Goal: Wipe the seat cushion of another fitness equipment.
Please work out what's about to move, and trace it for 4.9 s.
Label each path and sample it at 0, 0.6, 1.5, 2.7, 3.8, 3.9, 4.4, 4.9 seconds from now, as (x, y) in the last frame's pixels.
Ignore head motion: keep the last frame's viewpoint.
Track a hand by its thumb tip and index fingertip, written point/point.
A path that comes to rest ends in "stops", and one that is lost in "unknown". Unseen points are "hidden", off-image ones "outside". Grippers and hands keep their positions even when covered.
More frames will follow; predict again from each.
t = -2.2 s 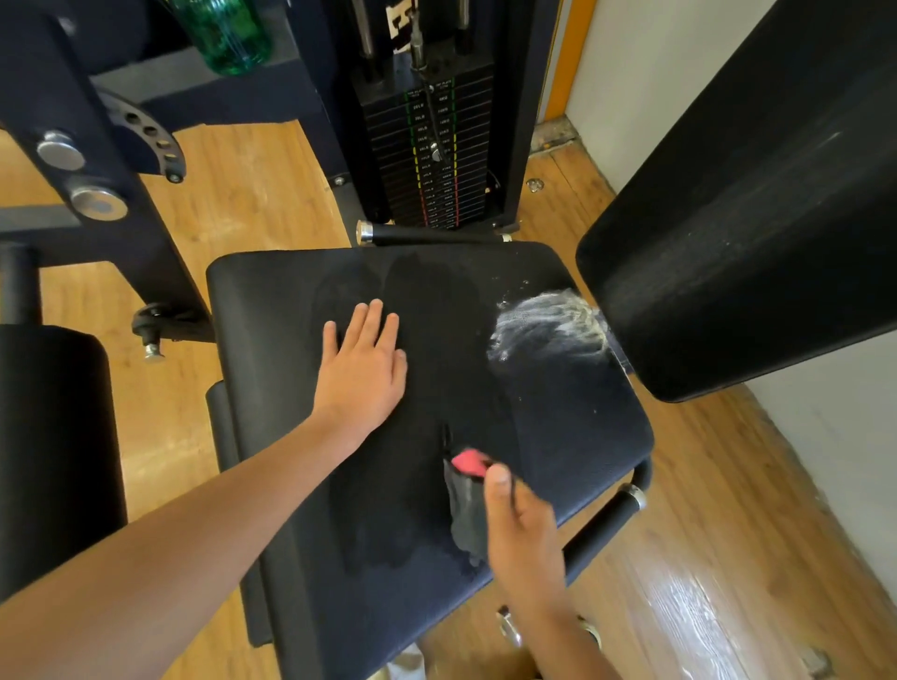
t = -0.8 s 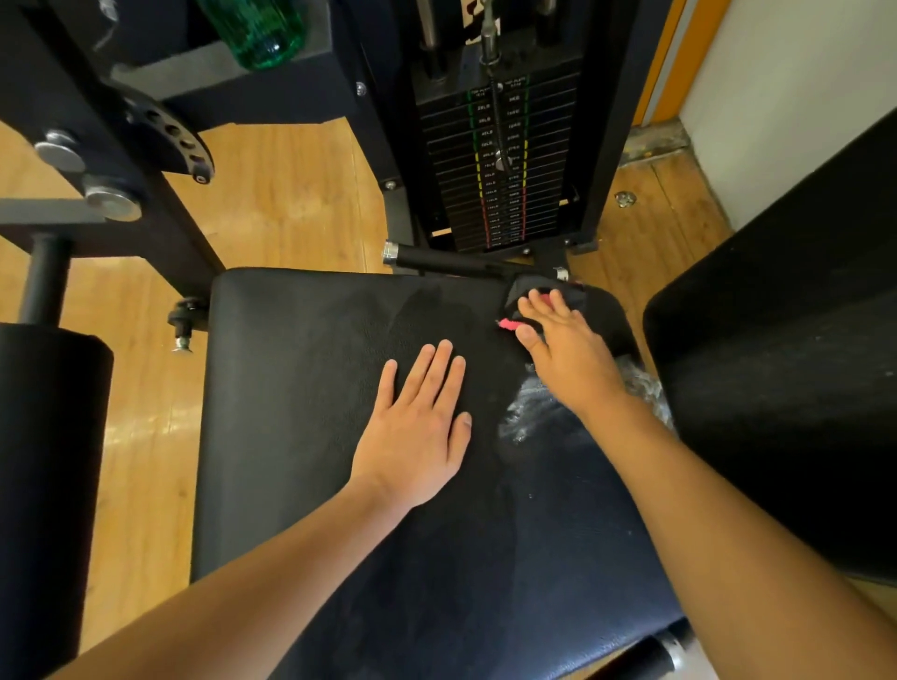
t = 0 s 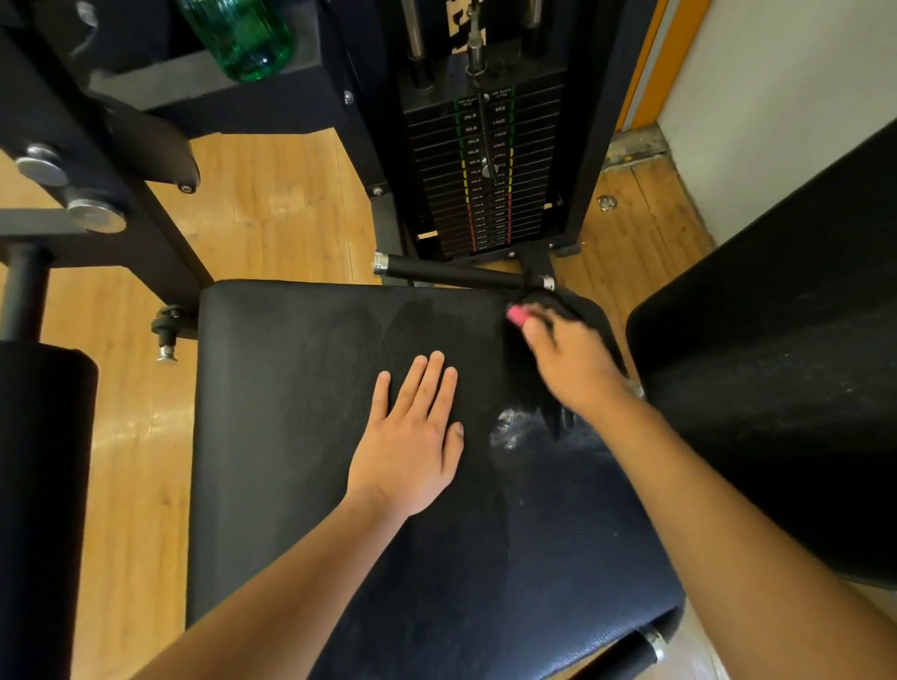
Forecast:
black and pink cleaning cloth: (537, 329) (536, 438) (518, 455) (535, 519) (518, 613) (569, 574) (525, 586) (591, 298)
right hand: (537, 312)/(527, 302) (546, 449)/(523, 449) (515, 482)/(518, 431) (499, 551)/(506, 499) (533, 645)/(519, 586) (600, 587)/(576, 553) (492, 628)/(494, 562) (581, 324)/(579, 296)

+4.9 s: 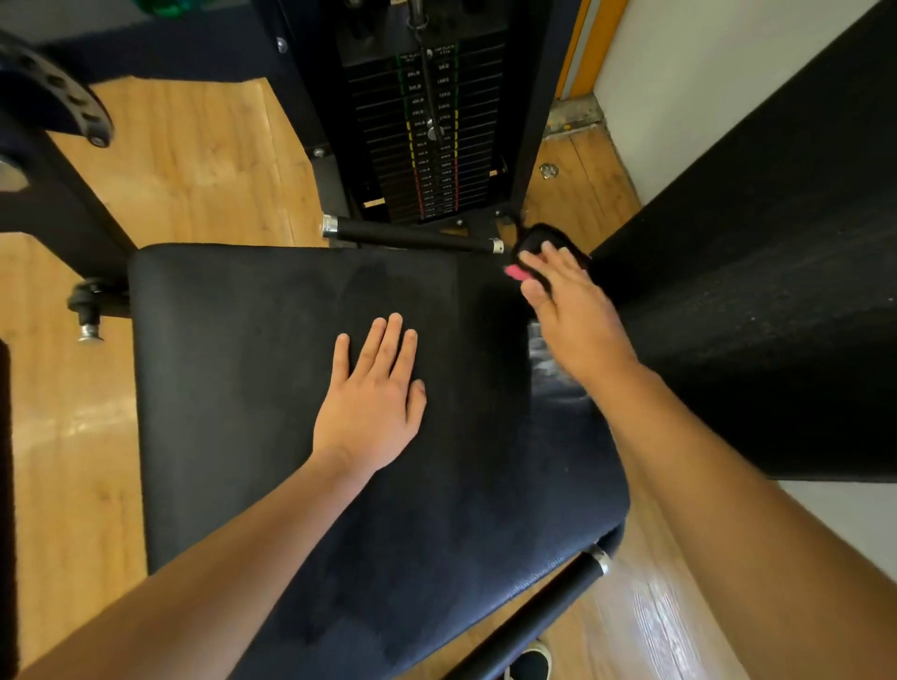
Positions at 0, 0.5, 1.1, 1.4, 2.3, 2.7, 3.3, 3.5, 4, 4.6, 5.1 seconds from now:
black and pink cleaning cloth: (541, 252) (537, 329) (557, 309) (525, 299) (537, 359) (553, 389) (533, 328) (540, 362) (543, 336) (565, 407) (557, 416)
right hand: (533, 277)/(529, 252) (530, 364)/(537, 327) (572, 309)/(564, 301) (514, 328)/(520, 289) (533, 383)/(549, 334) (550, 422)/(546, 374) (533, 353)/(534, 312) (530, 386)/(538, 349) (551, 320)/(556, 286) (551, 439)/(553, 396) (559, 430)/(560, 393)

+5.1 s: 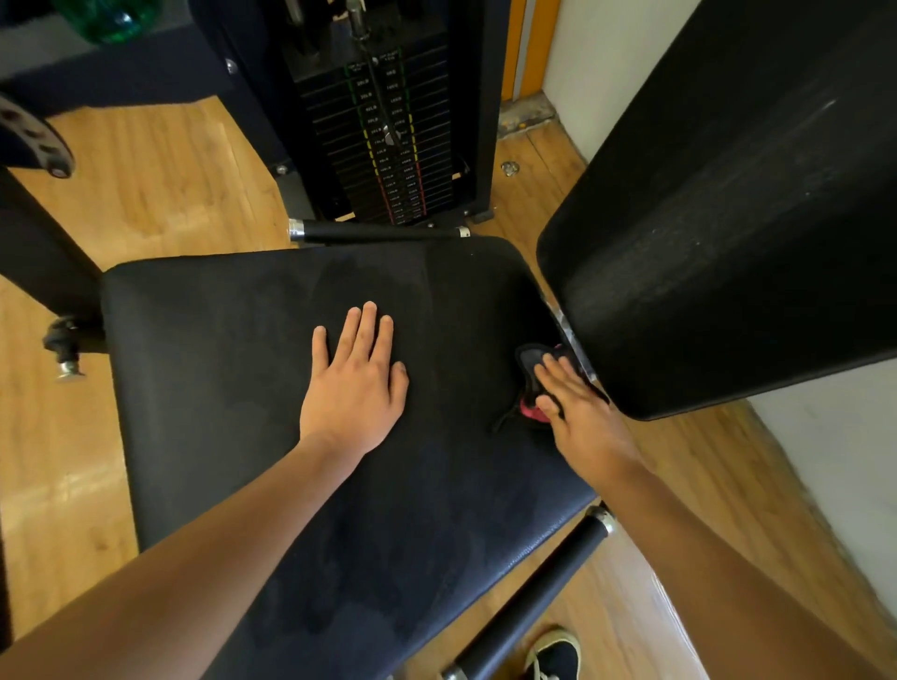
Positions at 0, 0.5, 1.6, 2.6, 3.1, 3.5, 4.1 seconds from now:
black and pink cleaning cloth: (538, 381) (543, 441) (527, 457) (277, 592) (370, 553) (401, 539) (374, 523)
left hand: (396, 359)/(380, 316) (395, 359)/(379, 314) (393, 360)/(378, 316) (369, 399)/(371, 348) (365, 403)/(369, 360) (368, 398)/(372, 351) (327, 471)/(337, 413)
right hand: (542, 394)/(539, 359) (559, 455)/(551, 425) (499, 465)/(506, 438) (251, 602)/(260, 578) (406, 518)/(428, 468) (380, 548)/(398, 530) (367, 537)/(399, 492)

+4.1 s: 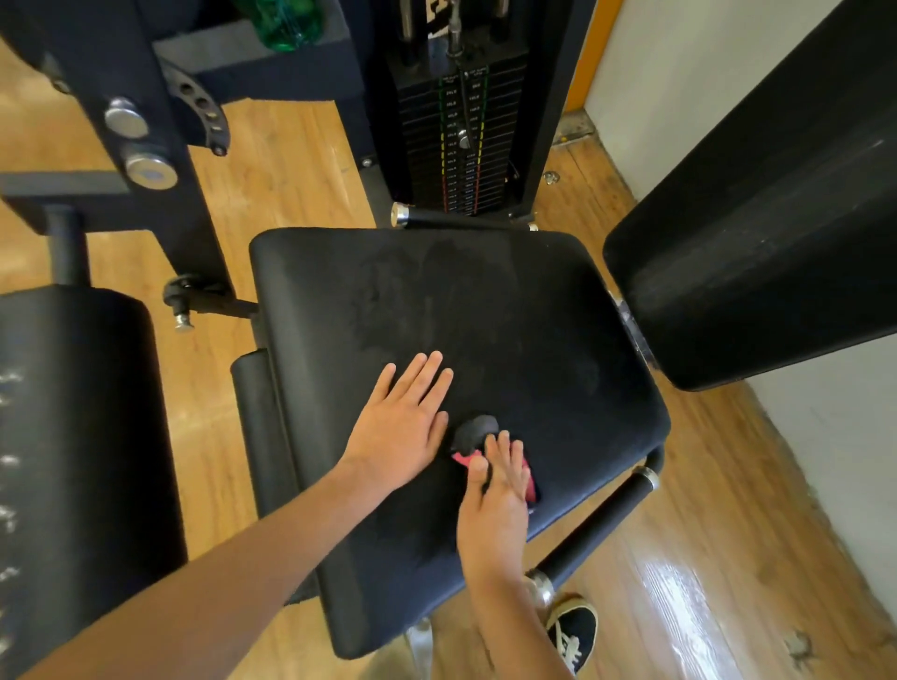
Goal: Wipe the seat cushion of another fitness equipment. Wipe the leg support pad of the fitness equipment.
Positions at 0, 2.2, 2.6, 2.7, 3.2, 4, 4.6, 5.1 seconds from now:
black and pink cleaning cloth: (484, 449) hidden hidden hidden outside outside outside outside

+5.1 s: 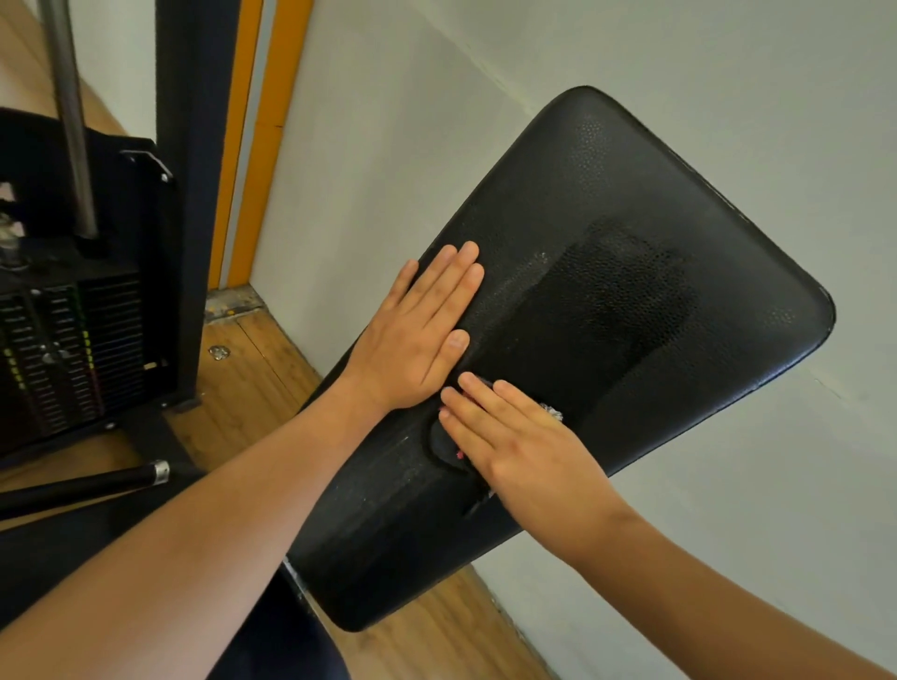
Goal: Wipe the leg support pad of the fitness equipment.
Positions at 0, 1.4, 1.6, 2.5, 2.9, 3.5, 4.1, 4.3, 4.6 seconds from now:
black and pink cleaning cloth: (465, 435) (571, 280) (544, 265) (487, 387) (476, 402) (457, 427) (413, 453) (392, 468) (388, 483)
right hand: (484, 457)/(451, 403) (617, 279)/(583, 232) (570, 297)/(550, 246) (495, 434)/(469, 387) (476, 449)/(455, 404) (458, 475)/(451, 431) (425, 486)/(414, 443) (402, 523)/(389, 469) (424, 501)/(389, 449)

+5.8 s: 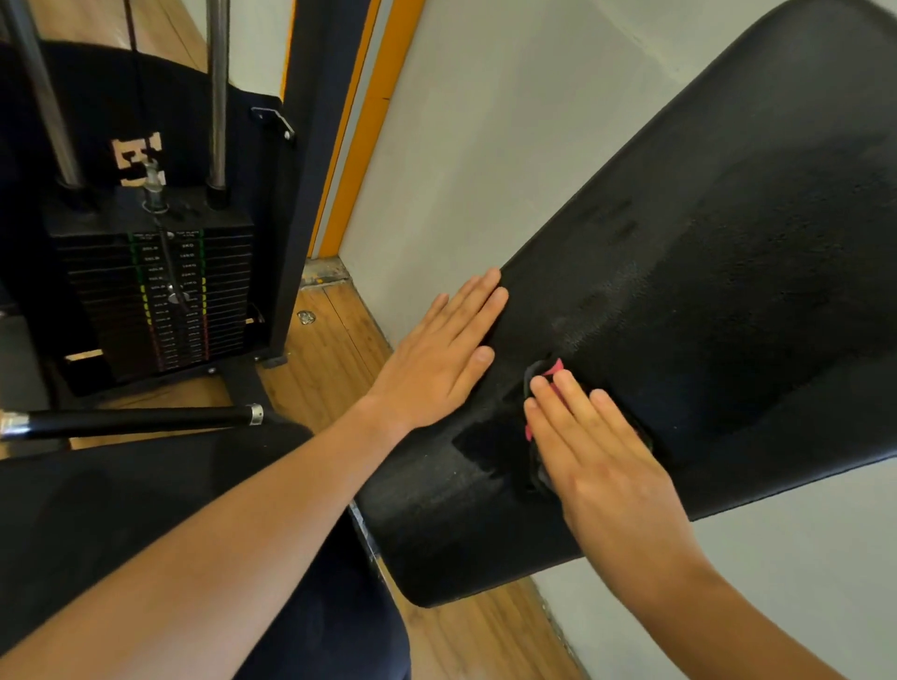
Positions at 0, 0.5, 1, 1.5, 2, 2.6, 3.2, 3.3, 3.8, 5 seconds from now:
black and pink cleaning cloth: (558, 400) (505, 420) (479, 433) (464, 444) (433, 466) (403, 487) (410, 492) (414, 491) (414, 500) (351, 461)
left hand: (491, 340)/(498, 284) (481, 342)/(492, 291) (482, 343)/(491, 292) (482, 343)/(491, 294) (475, 344)/(488, 294) (476, 347)/(488, 296) (474, 348)/(487, 298) (476, 348)/(488, 298) (396, 399)/(399, 347) (308, 493)/(301, 450)
right hand: (572, 468)/(545, 394) (502, 455)/(482, 396) (474, 466)/(455, 411) (459, 479)/(447, 426) (429, 499)/(416, 448) (382, 512)/(363, 465) (375, 522)/(354, 473) (377, 522)/(353, 472) (406, 542)/(384, 487) (346, 505)/(335, 457)

